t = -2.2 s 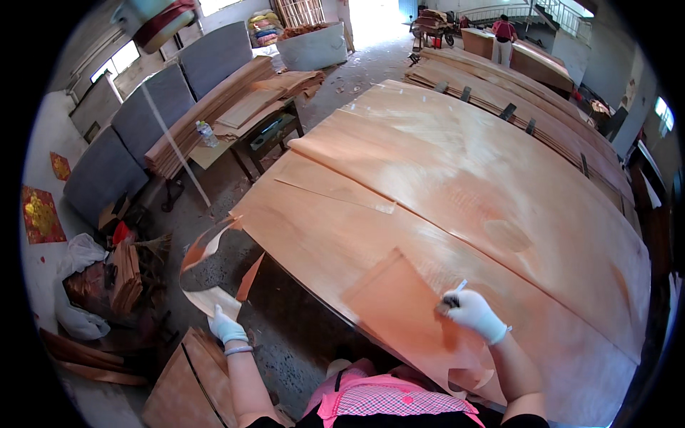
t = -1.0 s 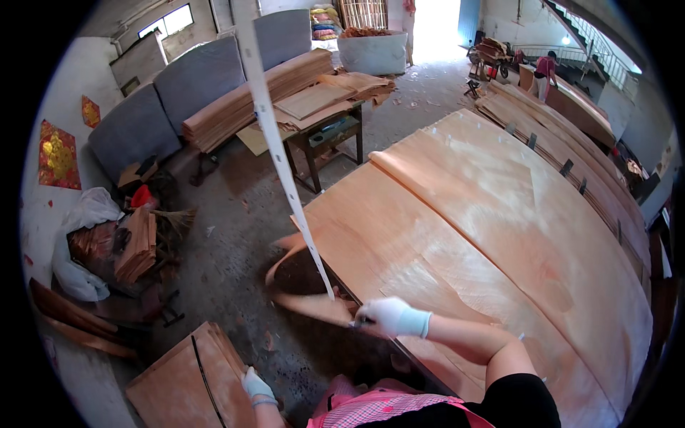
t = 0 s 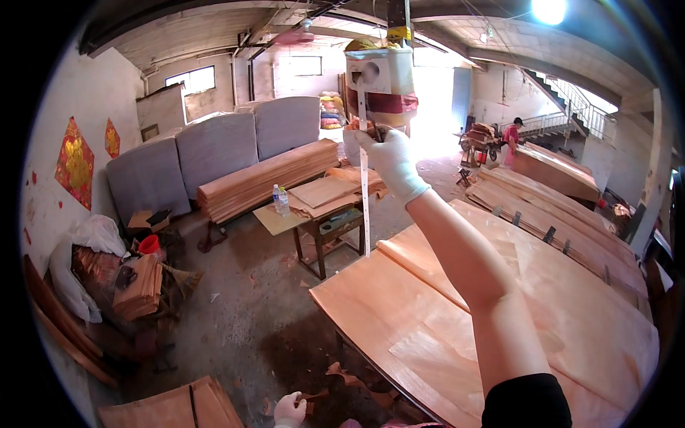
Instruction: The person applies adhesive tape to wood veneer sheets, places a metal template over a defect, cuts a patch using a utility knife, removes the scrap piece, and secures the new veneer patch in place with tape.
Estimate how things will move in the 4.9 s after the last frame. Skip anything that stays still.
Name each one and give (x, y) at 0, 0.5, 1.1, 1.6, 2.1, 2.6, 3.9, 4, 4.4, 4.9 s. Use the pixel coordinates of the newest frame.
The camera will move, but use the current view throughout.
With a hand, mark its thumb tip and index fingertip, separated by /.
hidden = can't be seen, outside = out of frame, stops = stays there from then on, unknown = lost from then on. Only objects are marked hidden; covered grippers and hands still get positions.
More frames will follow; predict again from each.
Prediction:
utility knife: (377, 133) (387, 362) (471, 410) outside outside (504, 425) (459, 392) (441, 385) (414, 343) (400, 339)
long white tape strip: (364, 171) (364, 247) (444, 276) stops
short white tape strip: hidden hidden (449, 409) (507, 414) (498, 417) (535, 381) (398, 371) (381, 364) (350, 339) (383, 305)
left hand: (305, 400)/(299, 393) (326, 370)/(317, 358) (453, 386)/(454, 388) (501, 418)/(497, 423) (497, 419)/(490, 426) (528, 385)/(523, 391) (395, 376)/(398, 375) (375, 370)/(379, 373) (347, 343)/(352, 346) (378, 308)/(381, 310)
right hand: (356, 135)/(366, 145) (368, 367)/(373, 368) (463, 406)/(461, 397) outside/(521, 424) outside/(508, 413) outside/(504, 412) (469, 394)/(467, 378) (447, 387)/(444, 371) (419, 346)/(413, 327) (407, 342)/(400, 327)

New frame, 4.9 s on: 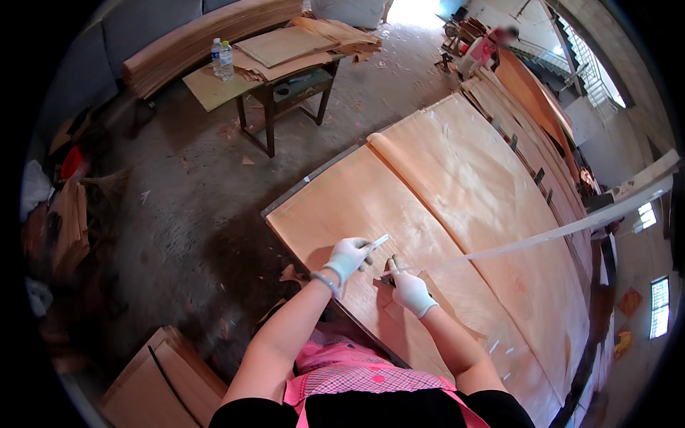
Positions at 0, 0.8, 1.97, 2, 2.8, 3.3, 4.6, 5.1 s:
utility knife: (389, 279) (388, 273) (352, 238) (355, 248) (418, 359) (443, 401) (453, 394) (452, 393)
veneer piece with cutouts: (428, 321) (428, 321) (428, 321) (428, 321) (428, 321) (428, 321) (433, 333) (442, 330)
large veneer sheet with taped patch: (444, 289) (444, 289) (444, 289) (444, 289) (444, 289) (444, 289) (468, 343) (468, 348)
short white tape strip: (378, 243) hidden (317, 185) (318, 194) hidden hidden (429, 287) (433, 279)
left hand: (371, 247)/(372, 247) (357, 233)/(353, 235) (312, 192)/(314, 196) (312, 199)/(313, 202) (384, 326)/(396, 307) (387, 321)/(395, 307) (416, 301)/(424, 287) (420, 291)/(427, 282)
right hand: (397, 286)/(389, 263) (400, 275)/(384, 248) (358, 244)/(348, 218) (360, 254)/(352, 227) (419, 400)/(429, 384) (439, 406)/(456, 393) (457, 397)/(458, 394) (455, 398)/(456, 395)

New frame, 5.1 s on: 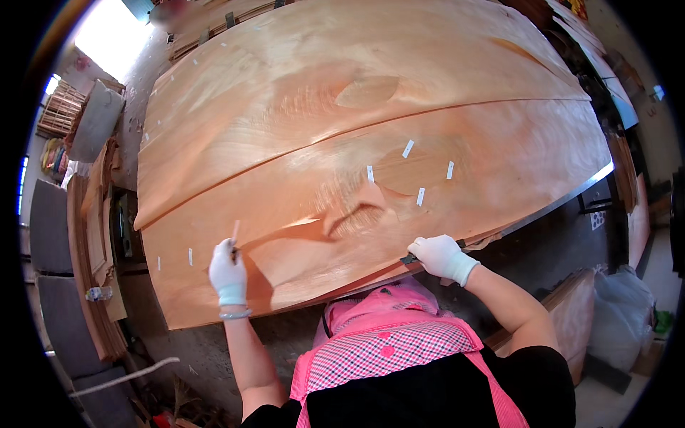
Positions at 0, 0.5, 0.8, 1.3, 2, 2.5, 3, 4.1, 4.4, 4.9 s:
utility knife: (411, 258) (410, 250) (410, 230) (390, 154) (354, 34) (362, 35) (325, 86) (205, 242) (217, 255) (179, 256)
veneer piece with cutouts: (294, 246) (207, 233) (194, 237) (256, 270) (282, 260) (293, 261) (285, 221) (287, 240) stops
large veneer sheet with taped patch: (369, 203) (373, 192) (372, 196) (347, 181) (325, 112) (288, 96) (319, 55) stops
short white tape strip: (234, 232) (145, 285) (143, 297) (205, 320) (236, 319) (249, 310) (223, 236) (197, 258) (192, 262) (169, 261)
left hand: (238, 252)/(232, 243) (169, 301)/(157, 292) (166, 313)/(155, 304) (221, 346)/(211, 334) (254, 346)/(245, 337) (268, 334)/(258, 325) (245, 240)/(239, 238) (197, 253)/(204, 255) (201, 263)/(207, 267) (176, 253)/(181, 254)
right hand: (420, 258)/(418, 254) (417, 251)/(417, 249) (413, 241)/(417, 237) (401, 157)/(400, 155) (353, 39)/(355, 38) (354, 45)/(352, 36) (323, 90)/(314, 83) (211, 237)/(195, 244) (219, 244)/(202, 255) (183, 251)/(169, 254)

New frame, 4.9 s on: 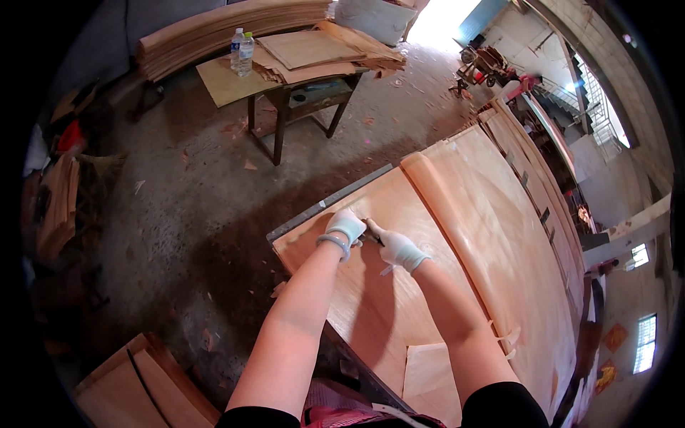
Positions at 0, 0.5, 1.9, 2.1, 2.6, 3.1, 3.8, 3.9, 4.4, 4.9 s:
utility knife: (371, 238) (363, 257) (453, 385) (461, 405) (485, 404) (481, 424) (484, 420) (485, 422) outside outside
metal plate: (488, 394) (488, 394) (488, 394) (488, 394) (488, 394) (488, 394) (492, 397) (493, 399) outside outside
large veneer sheet with knot hole: (398, 300) (398, 300) (398, 300) (398, 300) (398, 300) (398, 300) (398, 300) (398, 300) (398, 300) (436, 369)
ring-shaped veneer scrap: (493, 395) (493, 395) (493, 395) (493, 395) (489, 394) outside hidden hidden hidden hidden
short white tape strip: (362, 223) (372, 245) stops
left hand: (365, 226)/(361, 229) (312, 270)/(317, 277) (356, 344)/(356, 332) (380, 380)/(383, 367) (423, 411)/(429, 403) (429, 427)/(444, 416) (426, 420)/(439, 412) (426, 421)/(439, 412) (426, 419)/(437, 412) (450, 405)/(451, 404)
right hand: (385, 247)/(367, 219) (372, 268)/(354, 245) (449, 389)/(451, 375) (457, 406)/(459, 397) (486, 410)/(486, 405) (480, 427)/(483, 425) (483, 420)/(478, 421) (485, 419)/(473, 422) outside outside

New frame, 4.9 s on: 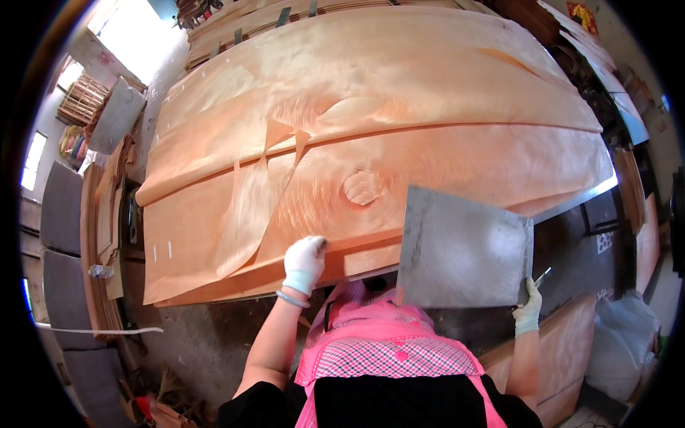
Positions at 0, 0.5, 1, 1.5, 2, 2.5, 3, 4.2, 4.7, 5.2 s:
utility knife: (542, 278) (484, 242) (437, 239) (450, 276) (416, 264) (404, 244) (398, 172) (378, 214) (352, 186) (362, 172)
metal plate: (467, 251) (395, 238) (367, 180) (362, 185) (362, 185) (362, 185) hidden hidden hidden hidden
veneer piece with cutouts: (249, 214) (249, 214) (249, 214) (249, 214) (304, 206) (359, 251) (374, 202) (388, 191) stops
large veneer sheet with knot hole: (359, 203) (355, 166) (350, 203) (297, 214) stops
left hand: (321, 246)/(322, 244) (295, 206)/(295, 200) (322, 260)/(322, 256) (287, 252)/(268, 234) (257, 260)/(259, 245) (313, 261)/(325, 253) (323, 215)/(317, 208) (346, 202)/(317, 189) (348, 202)/(301, 191) (349, 204)/(333, 183)
right hand: (528, 276)/(522, 273) (468, 244)/(463, 244) (445, 206)/(437, 208) (440, 269)/(429, 284) (399, 270)/(391, 288) (407, 254)/(404, 226) (407, 174)/(411, 174) (401, 217)/(375, 206) (375, 176)/(353, 181) (388, 165)/(359, 169)

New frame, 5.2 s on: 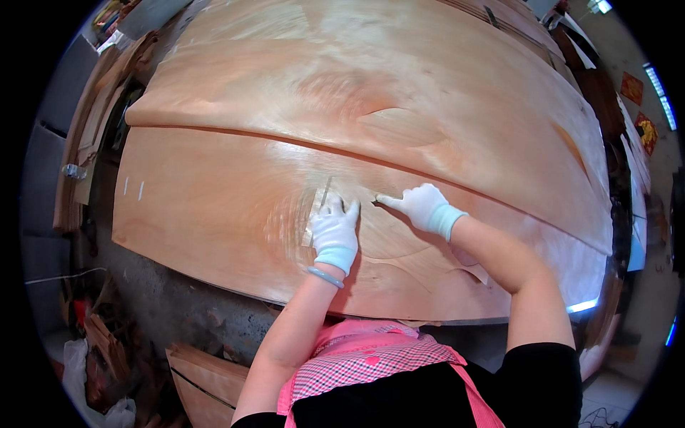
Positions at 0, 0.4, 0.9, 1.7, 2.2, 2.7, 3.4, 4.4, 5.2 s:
utility knife: (381, 203) (428, 263) (434, 225) (391, 235) (389, 220) (210, 216) (122, 300) (385, 227) (378, 231)
veneer piece with cutouts: (396, 241) (396, 241) (396, 241) (357, 304) (272, 323) (272, 323) hidden hidden hidden
leaf-shaped veneer patch: hidden (390, 234) (390, 234) (372, 229) (374, 222) hidden hidden (375, 220) (376, 224)
left hand: (351, 227)/(345, 199) (342, 226)/(351, 204) (342, 223)/(328, 188) (274, 296)/(270, 287) (139, 327)/(135, 321) (63, 237)/(65, 218) (68, 250)/(73, 231) (321, 240)/(327, 244) (318, 245)/(311, 252)
right hand: (412, 209)/(380, 199) (437, 288)/(437, 256) (442, 237)/(444, 218) (391, 241)/(385, 239) (391, 226)/(382, 222) (200, 223)/(188, 218) (125, 315)/(110, 305) (366, 236)/(360, 223) (357, 240)/(338, 229)

